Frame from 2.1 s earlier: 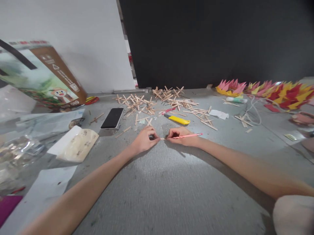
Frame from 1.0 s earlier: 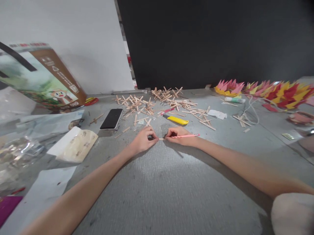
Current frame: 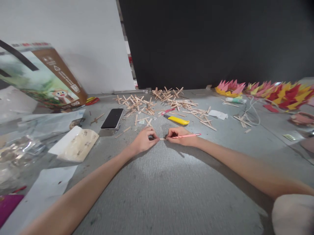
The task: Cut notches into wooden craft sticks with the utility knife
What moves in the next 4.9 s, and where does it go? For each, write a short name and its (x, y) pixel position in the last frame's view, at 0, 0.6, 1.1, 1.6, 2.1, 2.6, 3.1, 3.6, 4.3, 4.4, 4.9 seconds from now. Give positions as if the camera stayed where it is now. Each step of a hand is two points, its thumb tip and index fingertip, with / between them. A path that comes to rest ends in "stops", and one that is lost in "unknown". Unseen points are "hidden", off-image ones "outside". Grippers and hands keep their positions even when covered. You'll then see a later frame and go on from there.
pink pencil: (184, 136) (184, 136) (184, 137) (186, 134) (186, 132) (185, 131) (185, 133) (186, 129) (187, 134) (187, 134) (184, 135)
left hand: (159, 139)/(156, 141) (159, 139)/(156, 141) (159, 139)/(156, 141) (159, 139)/(156, 142) (159, 139)/(156, 141) (159, 139)/(157, 141) (159, 139)/(157, 141) (159, 137)/(161, 139) (162, 140)/(163, 135) (165, 144)/(165, 134) (166, 149)/(164, 139)
right hand: (167, 140)/(170, 140) (167, 140)/(170, 140) (167, 141)/(170, 141) (168, 137)/(172, 137) (167, 135)/(171, 135) (167, 134)/(172, 137) (167, 136)/(171, 139) (168, 131)/(174, 134) (168, 137)/(171, 137) (168, 137)/(171, 137) (168, 140)/(169, 140)

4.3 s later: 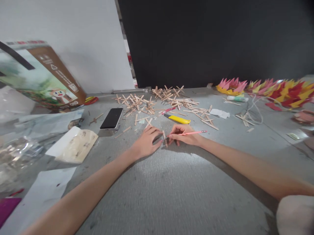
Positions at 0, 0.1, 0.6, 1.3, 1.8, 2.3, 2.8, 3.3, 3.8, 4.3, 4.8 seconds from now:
pink pencil: (188, 134) (189, 134) (185, 135) (183, 137) stops
left hand: (163, 140)/(164, 135) (166, 144)/(166, 134) (168, 149)/(165, 139) stops
right hand: (169, 137)/(172, 137) (169, 137)/(172, 137) (169, 140)/(170, 140) (167, 142)/(170, 143) (167, 142)/(171, 142) stops

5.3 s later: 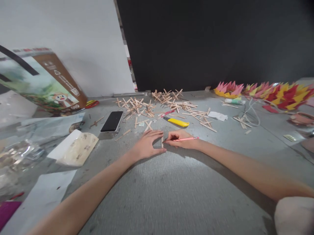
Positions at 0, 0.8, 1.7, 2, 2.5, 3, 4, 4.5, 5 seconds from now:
pink pencil: (182, 140) (181, 139) (182, 139) (181, 139) (182, 140) (183, 136) (174, 138) stops
yellow utility knife: (177, 121) (177, 121) (177, 121) (177, 121) (177, 121) (177, 121) (185, 129) (173, 140) (171, 142)
wooden craft stick: (162, 142) (162, 142) (162, 142) (162, 142) (162, 141) (163, 143) (164, 154) stops
left hand: (167, 151)/(166, 135) (167, 151)/(165, 135) (167, 151)/(165, 136) (167, 151)/(165, 135) (167, 151)/(165, 134) (167, 152)/(165, 137) (163, 165)/(170, 150) (162, 164)/(168, 149) (160, 163)/(166, 153)
right hand: (166, 143)/(170, 144) (166, 143)/(169, 144) (166, 142)/(170, 144) (166, 143)/(170, 144) (166, 145)/(170, 144) (169, 132)/(168, 131) (182, 131)/(187, 133) (171, 144)/(170, 149) (171, 146)/(176, 151)

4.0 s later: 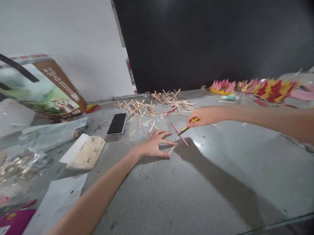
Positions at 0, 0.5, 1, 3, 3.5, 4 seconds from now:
yellow utility knife: (190, 125) (181, 135) (179, 137) (178, 139) (177, 140) (175, 142)
left hand: (172, 160)/(177, 146) (170, 159)/(174, 146) (169, 158)/(173, 150) stops
right hand: (188, 127)/(192, 128) (179, 139)/(178, 144) (179, 141)/(184, 146) (180, 141)/(185, 142) unknown

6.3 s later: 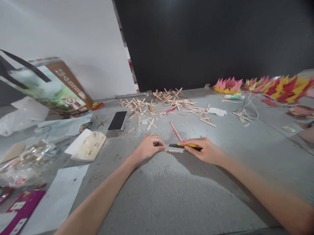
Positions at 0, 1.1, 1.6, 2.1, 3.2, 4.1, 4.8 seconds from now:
yellow utility knife: (187, 146) (184, 150) (184, 150) (184, 150) (178, 151) (166, 148) (165, 148)
wooden craft stick: (173, 151) (173, 151) (173, 151) (173, 151) (172, 152) (166, 153) (166, 153)
left hand: (166, 149)/(163, 150) (166, 148)/(164, 150) (166, 148)/(164, 150) (166, 149)/(164, 150) (165, 148)/(163, 150) (150, 130)/(153, 133) (150, 130)/(152, 133)
right hand: (187, 147)/(179, 145) (185, 152)/(177, 149) (185, 152)/(177, 148) (185, 152)/(177, 148) (187, 154)/(178, 151) (171, 147)/(170, 148) (172, 146)/(171, 150)

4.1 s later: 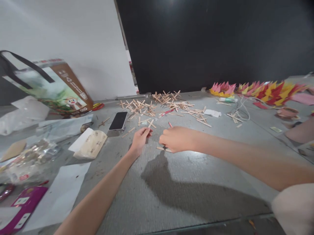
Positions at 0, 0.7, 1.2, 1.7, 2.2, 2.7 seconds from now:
yellow utility knife: (165, 145) (165, 146) (174, 138) (183, 131) (180, 137) (178, 137)
wooden craft stick: (165, 149) (165, 149) (167, 136) (168, 125) (166, 129) (165, 130)
left hand: (151, 129)/(152, 132) (150, 129)/(152, 132) (134, 125)/(139, 128) (165, 130)/(164, 119) (168, 132)/(167, 124) (168, 133)/(167, 123)

